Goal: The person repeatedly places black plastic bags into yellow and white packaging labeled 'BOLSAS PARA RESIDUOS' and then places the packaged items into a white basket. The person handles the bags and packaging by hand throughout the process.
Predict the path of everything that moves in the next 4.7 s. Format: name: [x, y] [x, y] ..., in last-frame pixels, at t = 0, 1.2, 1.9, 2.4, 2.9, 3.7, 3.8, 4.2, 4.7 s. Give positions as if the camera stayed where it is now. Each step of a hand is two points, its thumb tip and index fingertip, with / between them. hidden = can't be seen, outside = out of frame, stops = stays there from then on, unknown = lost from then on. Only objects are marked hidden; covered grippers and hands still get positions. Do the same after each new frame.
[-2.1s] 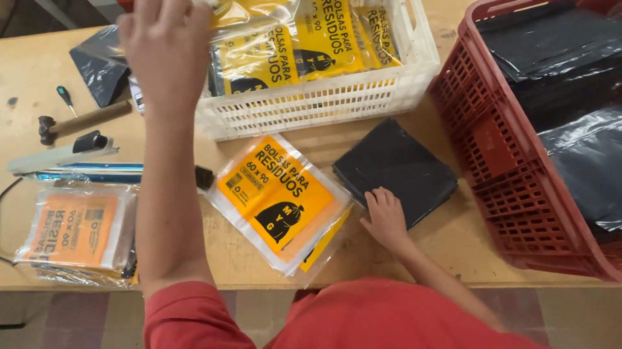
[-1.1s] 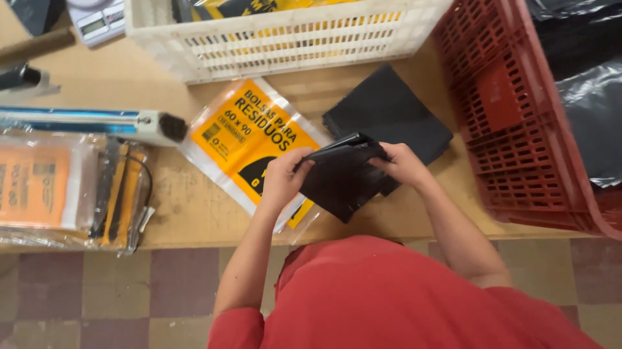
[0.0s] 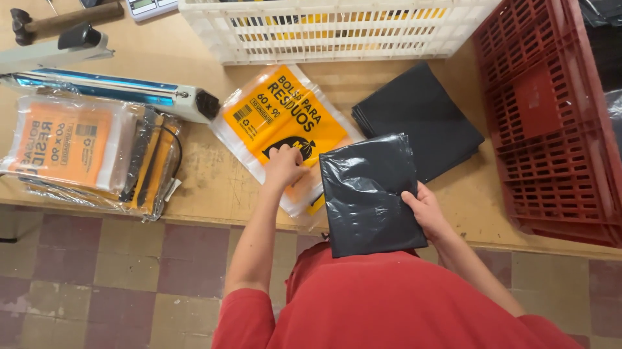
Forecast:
yellow printed packaging sleeve: [279, 128] [286, 129] [316, 181] [333, 157] outside outside stops
folded black plastic bag: [371, 197] [328, 205] [322, 192] [338, 158] hidden hidden hidden hidden hidden
yellow printed packaging sleeve: hidden hidden [303, 147] [303, 147] [303, 147] [316, 146] [316, 150] [293, 135] [285, 130]
folded black plastic bag: [420, 116] [420, 116] [420, 116] [420, 116] [420, 116] [422, 118] [421, 120] [403, 146] [400, 152]
left hand: [302, 168]/[301, 166] [307, 168]/[305, 165] [302, 256]/[307, 242] [300, 183]/[303, 155] outside [328, 150]/[323, 132] [318, 157]/[306, 128] [294, 134]/[264, 111] [305, 179]/[301, 157]
right hand: [402, 191]/[400, 182] [346, 177]/[350, 170] [372, 209]/[378, 213] [398, 166]/[390, 174] [390, 166]/[394, 145] [404, 156]/[400, 146] [404, 157]/[399, 149] [400, 165]/[405, 150] [413, 153]/[438, 141]

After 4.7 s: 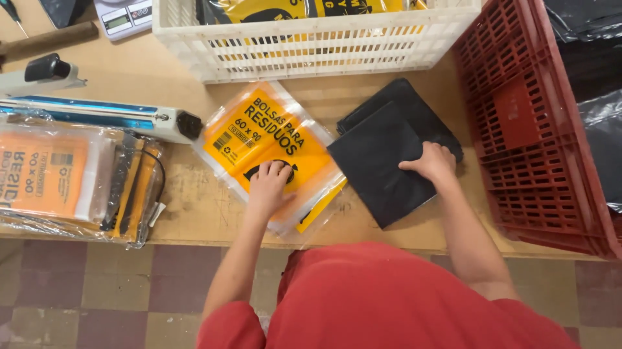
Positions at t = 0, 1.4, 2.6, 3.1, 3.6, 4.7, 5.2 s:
yellow printed packaging sleeve: [269, 150] [263, 153] [264, 151] [268, 151] [271, 148] [307, 196] [322, 177]
folded black plastic bag: [387, 165] [367, 213] [361, 192] [368, 219] [338, 220] [317, 211] hidden
left hand: [294, 196]/[287, 174] [304, 197]/[295, 186] [300, 205]/[298, 187] [310, 184]/[300, 184] [306, 175]/[302, 173] [296, 265]/[298, 260] [294, 200]/[293, 177]
right hand: [399, 165]/[424, 152] [391, 218]/[392, 202] [384, 191]/[388, 182] [392, 219]/[396, 204] [354, 213]/[352, 197] [372, 222]/[377, 229] [390, 210]/[382, 224]

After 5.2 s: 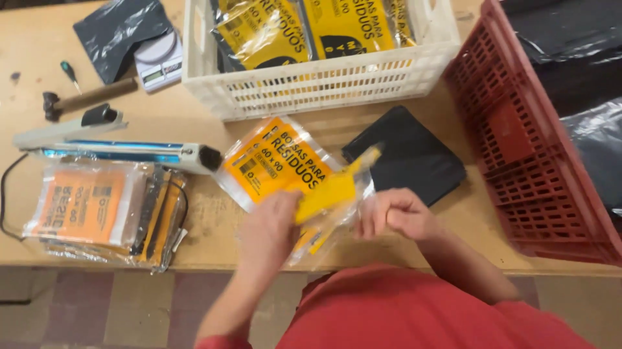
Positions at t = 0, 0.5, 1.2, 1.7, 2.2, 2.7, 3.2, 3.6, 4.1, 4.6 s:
yellow printed packaging sleeve: [326, 197] [298, 127] [261, 34] stops
yellow printed packaging sleeve: [282, 167] [282, 167] [282, 167] [282, 184] [283, 177] [282, 171] [280, 176] [302, 190] [321, 209] [314, 133]
folded black plastic bag: [408, 155] [408, 155] [364, 209] [383, 208] [370, 235] [352, 239] [333, 233] [333, 235] [317, 219] [313, 148]
right hand: [381, 217]/[375, 232] [382, 197]/[384, 180] [368, 215]/[374, 188] [412, 199]/[408, 194] [398, 222]/[396, 215] [375, 223]/[369, 216] [337, 178]/[341, 178] [356, 200]/[366, 206] [358, 229]/[355, 237] [384, 193]/[386, 187]

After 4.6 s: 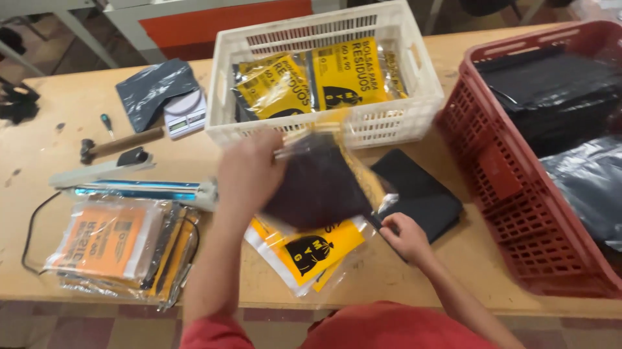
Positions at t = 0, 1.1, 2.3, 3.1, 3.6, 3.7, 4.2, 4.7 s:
yellow printed packaging sleeve: [316, 174] [276, 102] stops
yellow printed packaging sleeve: [306, 242] [306, 236] [282, 218] [283, 219] [284, 209] stops
folded black plastic bag: [416, 199] [396, 202] [385, 235] [395, 247] [368, 256] [368, 258] [362, 258] [336, 264]
left hand: [280, 155]/[280, 150] [338, 230]/[335, 215] [360, 221]/[348, 211] [303, 251]/[298, 251] [305, 230]/[302, 230] [307, 233]/[304, 231] [303, 227]/[304, 230] [303, 227]/[304, 226]
right hand: [383, 230]/[385, 224] [390, 248]/[392, 246] [387, 257]/[384, 242] [415, 235]/[412, 222] [395, 248]/[394, 241] [393, 249]/[392, 242] [389, 249]/[388, 243] [348, 252]/[343, 242]

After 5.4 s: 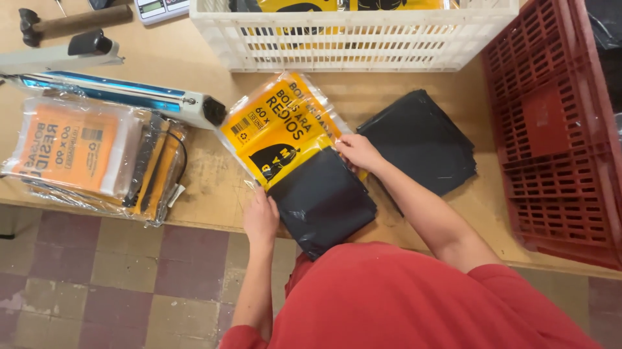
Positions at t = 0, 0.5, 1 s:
yellow printed packaging sleeve: [282, 138] [322, 185] [332, 137]
folded black plastic bag: [321, 202] [329, 201] [331, 159]
left hand: [272, 199]/[263, 188] [305, 251]/[302, 247] [265, 128]/[292, 103]
right hand: [336, 146]/[338, 153] [377, 230]/[378, 237] [393, 174]/[392, 184]

